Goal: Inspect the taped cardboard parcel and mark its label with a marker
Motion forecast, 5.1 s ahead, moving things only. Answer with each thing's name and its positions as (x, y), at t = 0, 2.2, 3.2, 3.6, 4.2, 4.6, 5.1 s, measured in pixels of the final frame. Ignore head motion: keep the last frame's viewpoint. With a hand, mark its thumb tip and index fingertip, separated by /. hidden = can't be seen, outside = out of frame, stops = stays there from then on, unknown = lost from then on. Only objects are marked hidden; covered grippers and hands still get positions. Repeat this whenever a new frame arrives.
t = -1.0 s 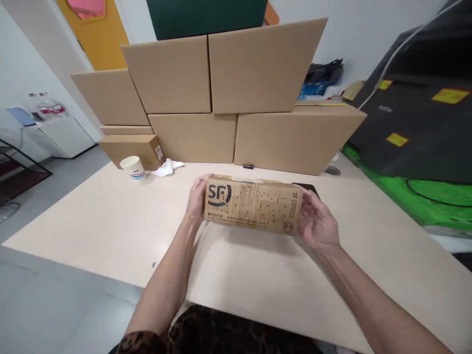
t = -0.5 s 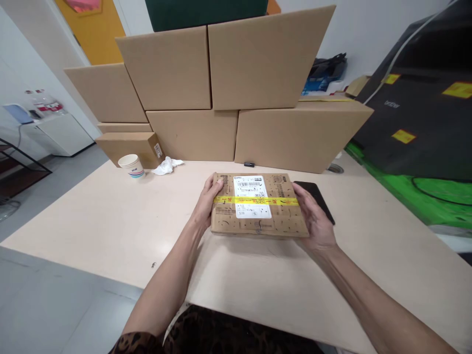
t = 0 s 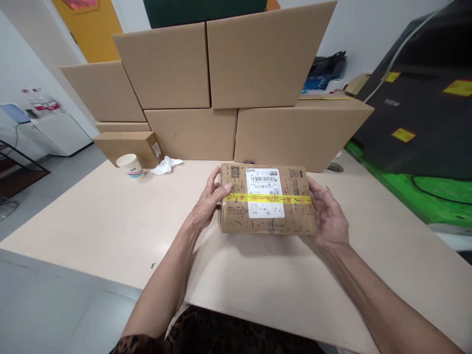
cardboard parcel with yellow tape: (266, 200) (271, 180) (280, 184) (261, 201) (258, 215) (263, 216) (259, 246)
right hand: (323, 188)/(305, 177) (285, 200)/(283, 182) (292, 205)/(291, 184) (289, 215)/(277, 185) (294, 211)/(271, 189) (286, 213)/(291, 182) (284, 245)/(292, 205)

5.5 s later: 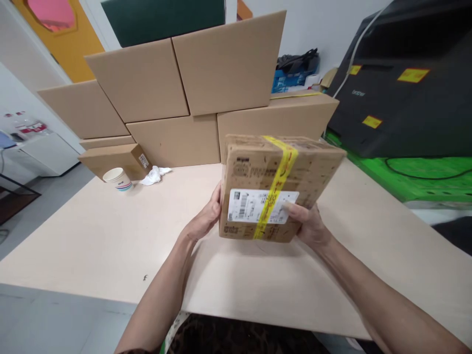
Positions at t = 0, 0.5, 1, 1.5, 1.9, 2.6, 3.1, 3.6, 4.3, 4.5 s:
cardboard parcel with yellow tape: (271, 189) (254, 184) (255, 180) (252, 182) (238, 182) (242, 183) (252, 191) (252, 190) (249, 193) (247, 191)
left hand: (220, 203)/(228, 184) (217, 188)/(222, 180) (229, 198)/(214, 182) (216, 189)/(217, 180) (208, 186)/(209, 175) (208, 196)/(211, 177) (213, 193)/(210, 172) (212, 200)/(206, 169) (215, 192)/(211, 175) (210, 186)/(216, 181)
right hand: (282, 202)/(277, 175) (268, 198)/(266, 179) (268, 197)/(267, 184) (285, 187)/(285, 181) (280, 191)/(276, 182) (271, 212)/(274, 171) (267, 210)/(272, 177) (266, 217)/(273, 185) (282, 194)/(275, 175) (277, 195)/(271, 177)

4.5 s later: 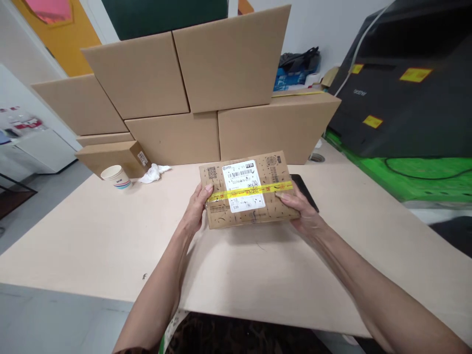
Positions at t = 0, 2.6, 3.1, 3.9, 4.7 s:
cardboard parcel with yellow tape: (248, 190) (240, 183) (234, 192) (225, 186) (222, 186)
left hand: (210, 184)/(216, 179) (224, 205)/(198, 166) (213, 193)/(200, 172) (198, 178)/(199, 183) (198, 179)/(198, 187)
right hand: (278, 194)/(273, 175) (296, 175)/(271, 185) (294, 174)/(274, 185) (289, 182)/(285, 182) (287, 206)/(274, 207)

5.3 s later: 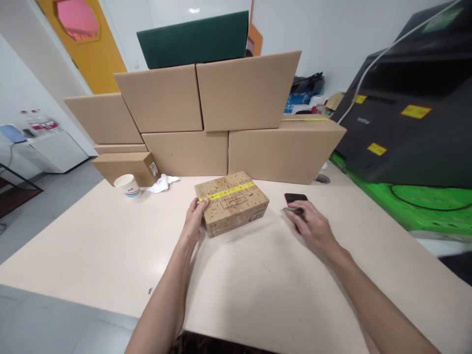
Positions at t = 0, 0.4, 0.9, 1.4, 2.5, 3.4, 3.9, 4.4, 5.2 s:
cardboard parcel with yellow tape: (232, 203) (226, 202) (223, 202) (223, 202) (222, 203) stops
black marker pen: (295, 211) (309, 197) (284, 185) (270, 193) (297, 216) (288, 262) stops
black smartphone with red edge: (297, 203) (297, 203) (297, 203) (297, 203) (297, 203) (297, 208) (297, 212) (296, 208) (256, 207)
right hand: (291, 212)/(288, 209) (304, 190)/(303, 192) (274, 183)/(279, 183) (254, 184)/(260, 200) (282, 202)/(287, 215) (289, 215)/(307, 202) (289, 213)/(312, 200) (297, 206)/(306, 204) (265, 210)/(268, 198)

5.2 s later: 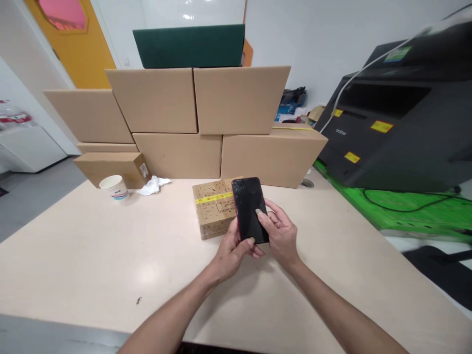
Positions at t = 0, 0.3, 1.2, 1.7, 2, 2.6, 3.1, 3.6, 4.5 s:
cardboard parcel with yellow tape: (219, 207) (219, 207) (219, 207) (219, 207) (219, 207) (219, 207) (219, 207) (219, 207) (241, 204)
black smartphone with red edge: (251, 209) (251, 209) (260, 208) (280, 208) (279, 209) (276, 209) (277, 208) (276, 208) (287, 207)
left hand: (258, 238)/(250, 214) (257, 236)/(252, 212) (260, 241)/(250, 212) (258, 244)/(249, 214) (258, 242)/(249, 214) (258, 242)/(248, 212) (246, 233)/(242, 208) (198, 202)/(191, 190) (202, 197)/(198, 186)
right hand: (258, 212)/(260, 201) (257, 213)/(260, 200) (268, 209)/(273, 198) (280, 205)/(288, 204) (281, 206)/(286, 205) (270, 212)/(286, 205) (275, 213)/(289, 210) (274, 210)/(283, 206) (273, 208)/(259, 205)

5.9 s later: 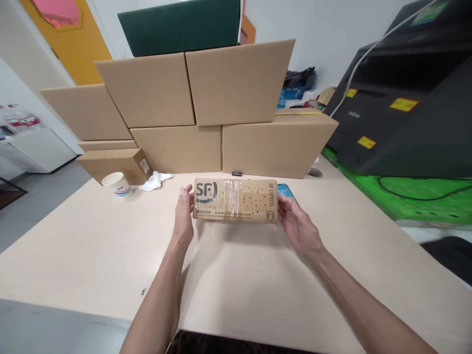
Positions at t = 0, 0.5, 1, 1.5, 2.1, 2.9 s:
cardboard parcel with yellow tape: (236, 201) (236, 217) (241, 195) (241, 190) (251, 211) (249, 208)
left hand: (181, 188)/(196, 185) (198, 188)/(213, 194) (189, 189)/(197, 182) (210, 211)/(203, 183) (226, 205)/(218, 189) (211, 199)/(203, 182)
right hand: (290, 198)/(267, 191) (281, 202)/(264, 206) (301, 207)/(284, 194) (290, 206)/(277, 197) (293, 197)/(284, 195) (311, 205)/(307, 200)

